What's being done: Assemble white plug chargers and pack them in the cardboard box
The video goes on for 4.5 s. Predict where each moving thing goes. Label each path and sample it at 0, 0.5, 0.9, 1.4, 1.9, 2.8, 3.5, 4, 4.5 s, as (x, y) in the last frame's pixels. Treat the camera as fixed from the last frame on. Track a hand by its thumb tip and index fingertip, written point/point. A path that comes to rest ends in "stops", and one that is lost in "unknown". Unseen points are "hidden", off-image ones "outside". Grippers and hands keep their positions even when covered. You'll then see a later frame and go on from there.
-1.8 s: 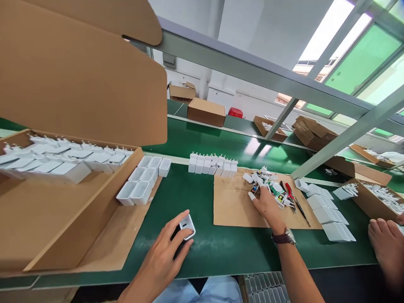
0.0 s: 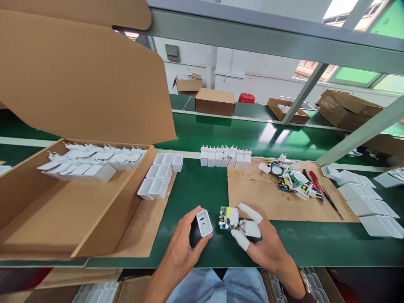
white plastic charger shell: (204, 223) (202, 228) (195, 232) (204, 227) stops
circuit board with white plug cap: (231, 219) (226, 225) (231, 228) (228, 233) (214, 232) (211, 229) (209, 227) (207, 227) (207, 235)
left hand: (204, 231)/(200, 209) (205, 231)/(195, 205) (203, 231)/(199, 224) (205, 237)/(207, 211) stops
right hand: (239, 226)/(240, 205) (237, 235)/(235, 216) (239, 236)/(240, 217) (237, 244)/(238, 223) (227, 243)/(222, 224) (226, 241)/(217, 218) (226, 241)/(213, 217) (224, 240)/(211, 218) (215, 247)/(211, 216)

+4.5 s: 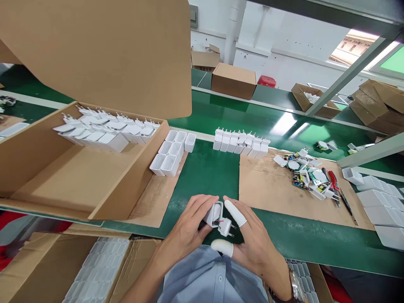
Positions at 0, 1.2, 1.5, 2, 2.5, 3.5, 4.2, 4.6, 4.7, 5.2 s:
white plastic charger shell: (214, 214) (218, 215) (219, 215) (227, 219) (228, 213) (237, 224) (230, 208) (236, 212) (238, 213) (240, 218)
circuit board with white plug cap: (222, 221) (210, 210) (209, 210) (218, 206) (226, 202) hidden (230, 200) hidden hidden hidden
left hand: (212, 219)/(220, 198) (206, 219)/(206, 215) (208, 219)/(206, 211) (233, 234)/(225, 204) (220, 221)/(216, 194) (239, 230)/(234, 202) (224, 220)/(219, 192) (229, 224)/(227, 201) (233, 225)/(233, 203) (241, 236)/(240, 204)
right hand: (226, 232)/(226, 202) (229, 227)/(219, 214) (226, 227)/(216, 216) (236, 215)/(227, 208) (237, 226)/(228, 213) (243, 220)/(233, 214) (237, 223)/(230, 210) (246, 214)/(240, 204) (249, 216)/(240, 205) (240, 228)/(234, 209)

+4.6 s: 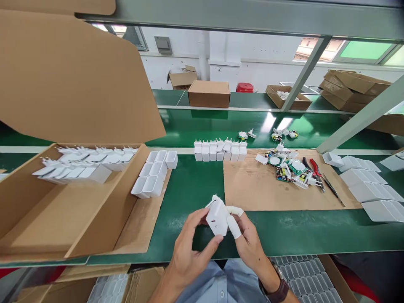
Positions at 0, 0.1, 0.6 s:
left hand: (213, 232)/(206, 209) (216, 232)/(211, 210) (220, 242)/(213, 210)
right hand: (227, 218)/(221, 209) (228, 220)/(221, 210) (220, 234)/(217, 216)

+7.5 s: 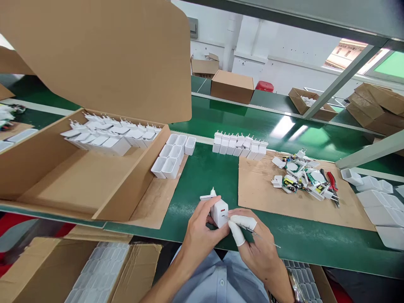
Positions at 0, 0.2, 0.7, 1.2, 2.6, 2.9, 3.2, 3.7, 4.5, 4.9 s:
white plastic charger shell: (220, 213) (220, 213) (220, 214) (220, 214) (219, 214) (218, 213) (217, 212) (206, 222) (201, 205) (198, 203)
circuit board with white plug cap: (210, 196) (209, 196) (209, 196) (209, 197) (209, 197) (210, 195) (212, 194) (231, 226) (234, 220) (245, 228)
black metal tweezers: (251, 231) (253, 230) (253, 225) (251, 221) (254, 217) (275, 214) (273, 208) stops
left hand: (225, 220)/(222, 200) (225, 219)/(221, 200) (226, 219)/(222, 200) (226, 220)/(221, 201) (226, 220)/(219, 200) (225, 221)/(217, 199) (226, 221)/(217, 198) (190, 220)/(210, 207) (213, 217)/(199, 189) (207, 209)/(201, 190)
right hand: (235, 225)/(229, 222) (236, 224)/(231, 222) (237, 221)/(231, 220) (239, 221)/(230, 220) (237, 216)/(232, 215) (275, 207)/(265, 195) (267, 210)/(261, 196) (227, 233)/(226, 209) (237, 234)/(239, 210) (254, 242)/(239, 221)

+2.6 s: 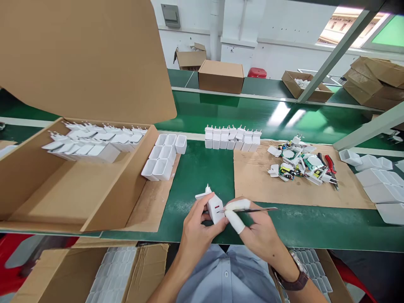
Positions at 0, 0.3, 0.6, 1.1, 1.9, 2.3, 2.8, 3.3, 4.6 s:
white plastic charger shell: (216, 210) (216, 209) (214, 208) (203, 219) (196, 203) (194, 201) stops
circuit board with white plug cap: (205, 194) (205, 192) (207, 190) (226, 221) (230, 215) (241, 223) (235, 234) (227, 230) (242, 243)
black metal tweezers: (249, 210) (273, 204) (267, 197) stops
left hand: (223, 215)/(215, 195) (222, 216)/(213, 194) (222, 216)/(213, 194) (183, 220)/(206, 204) (207, 214)/(192, 187) (202, 206)/(195, 188) (237, 250)/(245, 215) (225, 236)/(221, 208) (233, 242)/(252, 229)
right hand: (232, 211)/(227, 210) (273, 197)/(262, 186) (264, 201)/(257, 187) (224, 229)/(219, 205) (234, 228)/(234, 205) (250, 236)/(234, 215) (248, 232)/(233, 248) (272, 230)/(257, 219) (254, 241)/(240, 222)

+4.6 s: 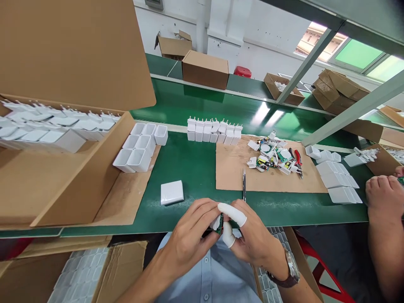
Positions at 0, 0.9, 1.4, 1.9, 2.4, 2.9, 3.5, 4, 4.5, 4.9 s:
circuit board with white plug cap: (218, 223) hidden hidden (207, 216) (189, 224) (182, 229) (182, 230) (180, 232) (182, 231) (183, 233)
red-handled pliers: (297, 160) (297, 160) (322, 164) (294, 180) (235, 212) (231, 219) (227, 230) (222, 225) stops
right hand: (230, 221)/(216, 203) (309, 165)/(299, 158) (324, 170)/(319, 162) unknown

